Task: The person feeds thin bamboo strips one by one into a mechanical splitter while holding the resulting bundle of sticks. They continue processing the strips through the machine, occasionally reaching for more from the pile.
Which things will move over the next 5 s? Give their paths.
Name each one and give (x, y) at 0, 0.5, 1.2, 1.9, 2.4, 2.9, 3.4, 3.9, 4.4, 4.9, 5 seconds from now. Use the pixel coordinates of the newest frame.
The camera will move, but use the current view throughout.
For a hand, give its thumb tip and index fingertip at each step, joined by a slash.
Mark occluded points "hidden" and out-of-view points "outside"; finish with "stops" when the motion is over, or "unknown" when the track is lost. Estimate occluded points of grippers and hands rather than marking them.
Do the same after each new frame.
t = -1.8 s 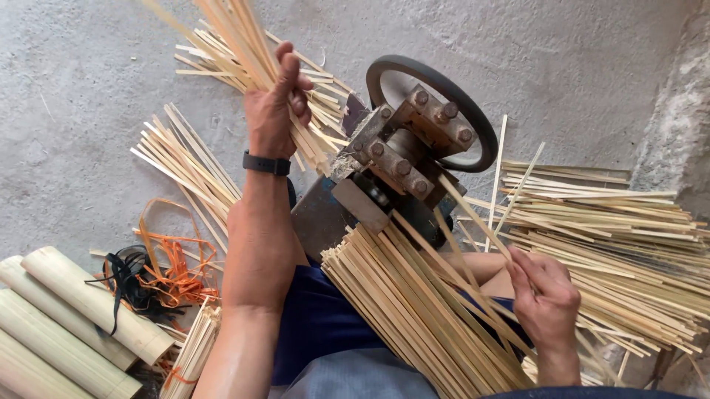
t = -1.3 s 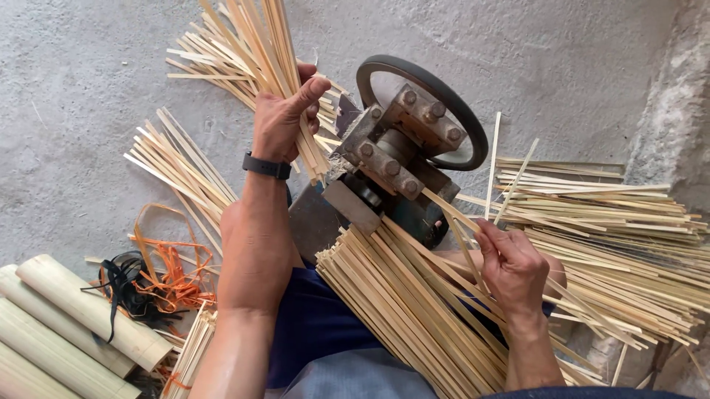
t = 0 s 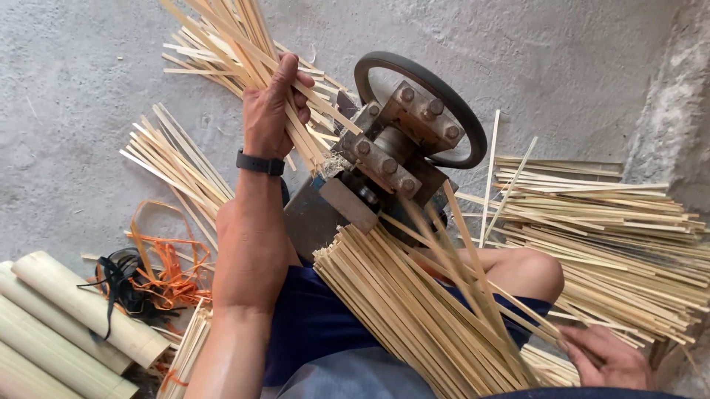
bundle of split bamboo sticks: (273, 75) (262, 71) (275, 70) (250, 69) (275, 71) (250, 70) (268, 73) (265, 74) (257, 73) (270, 76) (269, 76)
thin bamboo strip: (505, 297) (590, 313) (374, 145) hidden hidden hidden hidden hidden hidden hidden hidden
thin bamboo strip: hidden hidden hidden (507, 253) (345, 115) hidden hidden hidden hidden hidden hidden
thin bamboo strip: hidden hidden hidden hidden hidden (492, 258) (420, 181) (283, 73) hidden hidden hidden
thin bamboo strip: hidden hidden hidden hidden hidden hidden hidden hidden (483, 227) (287, 66) (284, 64)
left hand: (286, 58)/(294, 59) (276, 55)/(285, 56) (299, 61)/(300, 58) (255, 49)/(265, 58) (299, 61)/(301, 54) (253, 47)/(268, 55) (296, 64)/(295, 55) (278, 55)/(289, 53) (284, 63)/(282, 47) (295, 62)/(298, 53) (291, 61)/(295, 53)
right hand: (565, 341)/(564, 323) (631, 343)/(633, 334) (487, 266)/(492, 247) (485, 242)/(487, 225) (461, 252)/(467, 235) (491, 269)/(492, 254) (463, 227)/(470, 205) (490, 279)/(490, 269) (472, 229)/(474, 216) (447, 277)/(447, 268) (452, 281)/(452, 273)

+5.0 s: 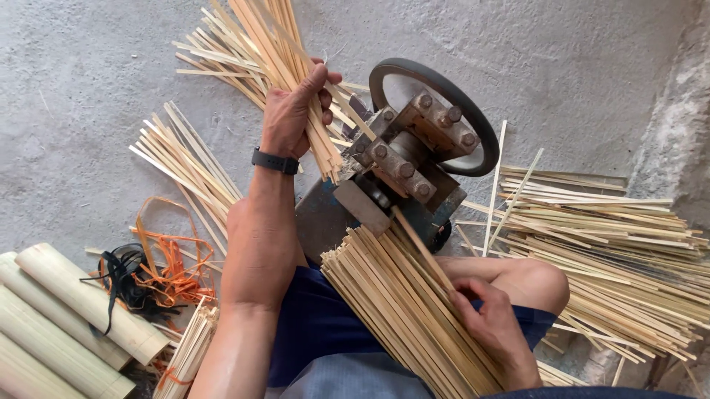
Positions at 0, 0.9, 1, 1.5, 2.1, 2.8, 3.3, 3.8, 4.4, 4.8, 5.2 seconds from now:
bundle of split bamboo sticks: (293, 82) (294, 84) (294, 81) (266, 76) (295, 82) (270, 75) (296, 81) (288, 78) (279, 77) (295, 80) (268, 71)
thin bamboo strip: (453, 293) (367, 133) (336, 99) hidden hidden hidden hidden hidden hidden hidden hidden
thin bamboo strip: hidden (457, 294) (458, 293) (491, 272) (362, 128) hidden hidden hidden hidden hidden hidden
thin bamboo strip: hidden hidden hidden hidden hidden (532, 301) (447, 207) (308, 71) hidden hidden hidden
thin bamboo strip: hidden hidden hidden hidden hidden hidden hidden (474, 289) (479, 233) (312, 75) hidden
thin bamboo strip: hidden hidden hidden hidden hidden hidden hidden hidden hidden (455, 296) (484, 283)
left hand: (316, 69)/(319, 61) (326, 76)/(323, 64) (324, 73)/(324, 62) (280, 58)/(287, 56) (326, 74)/(327, 67) (282, 56)/(286, 56) (331, 83)/(322, 62) (310, 69)/(311, 55) (306, 70)/(299, 54) (319, 71)/(321, 65) (277, 52)/(285, 49)
right hand: (455, 294)/(455, 286) (474, 262)/(477, 252) (460, 283)/(463, 270) (487, 281)/(489, 267) (479, 258)/(480, 247) (493, 269)/(499, 258) (461, 228)/(470, 212) (477, 295)/(475, 290) (467, 235)/(474, 219) (455, 296)/(455, 292) (489, 294)/(485, 283)

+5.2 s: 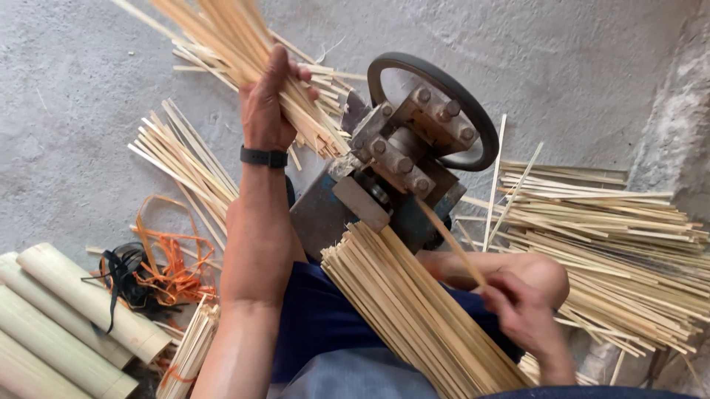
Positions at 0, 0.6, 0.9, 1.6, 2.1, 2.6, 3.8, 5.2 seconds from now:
bundle of split bamboo sticks: (268, 73) (289, 79) (297, 81) (271, 74) (289, 81) (294, 79) (287, 78) (284, 78)
thin bamboo strip: (484, 284) (441, 203) (311, 72) hidden hidden hidden hidden hidden
thin bamboo strip: hidden hidden (449, 303) (515, 281) (494, 245) (312, 75) hidden hidden
thin bamboo strip: hidden hidden hidden hidden (455, 296) (451, 294) (308, 77) hidden
thin bamboo strip: hidden hidden hidden hidden hidden hidden (454, 296) (300, 78)
left hand: (278, 55)/(285, 52) (323, 84)/(315, 68) (323, 76)/(323, 68) (293, 64)/(286, 47) (323, 83)/(312, 62) (323, 76)/(315, 59) (308, 68)/(306, 57) (310, 73)/(314, 73)
right hand: (489, 294)/(485, 284) (479, 246)/(483, 231) (451, 301)/(452, 292) (522, 287)/(522, 273) (499, 253)/(499, 241) (459, 287)/(459, 279) (457, 298)/(457, 292) (471, 299)/(469, 297)

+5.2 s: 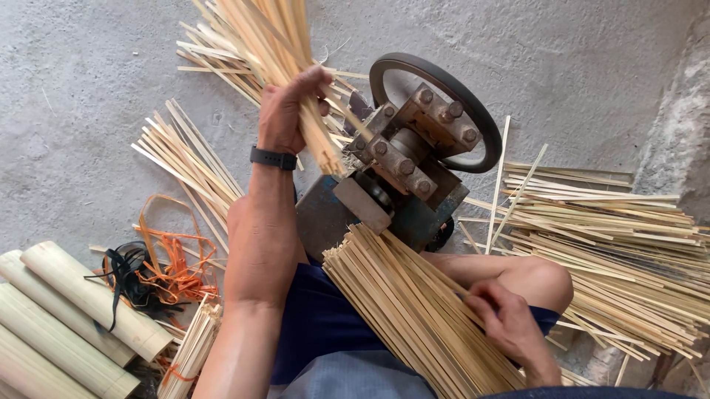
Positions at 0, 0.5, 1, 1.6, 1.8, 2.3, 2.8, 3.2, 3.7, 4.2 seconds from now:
bundle of split bamboo sticks: (288, 75) (274, 73) (300, 81) (268, 73) (276, 77) (287, 77) (297, 78) (272, 72) (284, 77) (298, 77)
thin bamboo strip: (466, 297) (518, 267) (357, 116) hidden hidden hidden hidden hidden hidden hidden
thin bamboo strip: hidden hidden hidden (510, 268) (510, 267) (502, 256) (320, 75) hidden hidden hidden
thin bamboo strip: hidden hidden hidden hidden hidden hidden (459, 305) (476, 306) (515, 271) (320, 75)
left hand: (315, 70)/(319, 71) (301, 64)/(301, 59) (333, 80)/(326, 60) (288, 62)/(288, 44) (304, 71)/(295, 49) (321, 77)/(309, 53) (324, 75)/(316, 54) (289, 61)/(286, 43) (318, 79)/(307, 53) (328, 77)/(322, 56)
right hand: (473, 300)/(471, 298) (516, 271)/(521, 262) (471, 280)/(476, 266) (515, 278)/(518, 265) (516, 275)/(518, 263) (502, 261)/(508, 252) (464, 301)/(464, 293) (482, 306)/(484, 304) (496, 264)/(501, 252) (456, 305)/(455, 297)

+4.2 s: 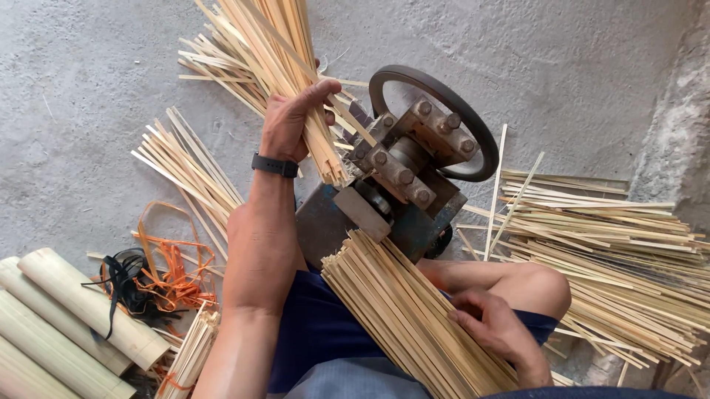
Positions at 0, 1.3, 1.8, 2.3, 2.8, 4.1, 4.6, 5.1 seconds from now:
bundle of split bamboo sticks: (295, 84) (292, 87) (274, 78) (290, 84) (272, 80) (289, 83) (295, 87) (272, 83)
thin bamboo strip: (453, 310) (361, 130) hidden hidden hidden hidden hidden hidden
thin bamboo strip: hidden (469, 293) (517, 281) (369, 137) (294, 81) hidden hidden hidden
thin bamboo strip: hidden hidden hidden hidden (453, 315) (498, 256) (316, 83) hidden
thin bamboo strip: hidden hidden hidden hidden hidden hidden (443, 312) (513, 271)
left hand: (325, 83)/(319, 63) (327, 86)/(327, 81) (295, 69)/(301, 72) (326, 85)/(323, 79) (293, 70)/(297, 69) (327, 91)/(315, 65) (325, 85)/(318, 62) (293, 74)/(287, 54)
right hand: (456, 306)/(455, 299) (484, 274)/(488, 258) (503, 279)/(505, 265) (480, 264)/(485, 249) (464, 318)/(464, 317) (483, 254)/(495, 243) (446, 304)/(447, 297) (510, 286)/(511, 271)

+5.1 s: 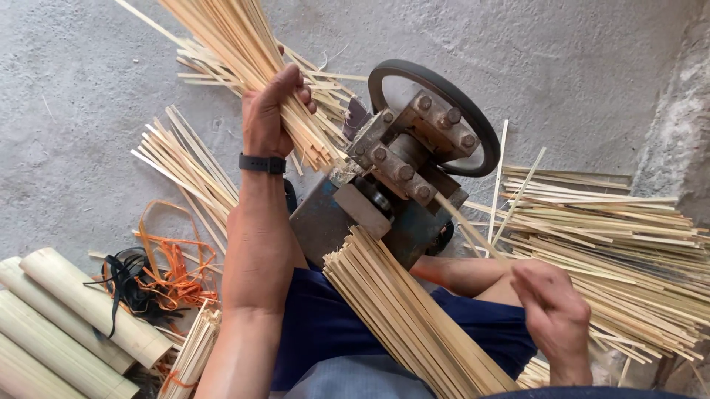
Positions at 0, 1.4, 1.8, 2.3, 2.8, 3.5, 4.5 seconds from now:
bundle of split bamboo sticks: (268, 78) (269, 73) (285, 77) (291, 78) (277, 78) (274, 78) (296, 80)
thin bamboo strip: hidden (492, 281) (513, 271) (454, 214) (301, 76) hidden hidden
thin bamboo strip: hidden (482, 299) (482, 299) (482, 299) (493, 284) (508, 296) (332, 96)
left hand: (290, 68)/(285, 47) (288, 62)/(286, 43) (316, 78)/(303, 52) (324, 84)/(315, 56) (302, 68)/(298, 45) (293, 69)/(290, 47) (328, 81)/(334, 78)
right hand: (510, 283)/(511, 268) (496, 295)/(496, 284) (507, 272)/(514, 261) (485, 249)/(492, 235) (494, 293)/(497, 282) (501, 301)/(510, 287) (477, 292)/(479, 283)

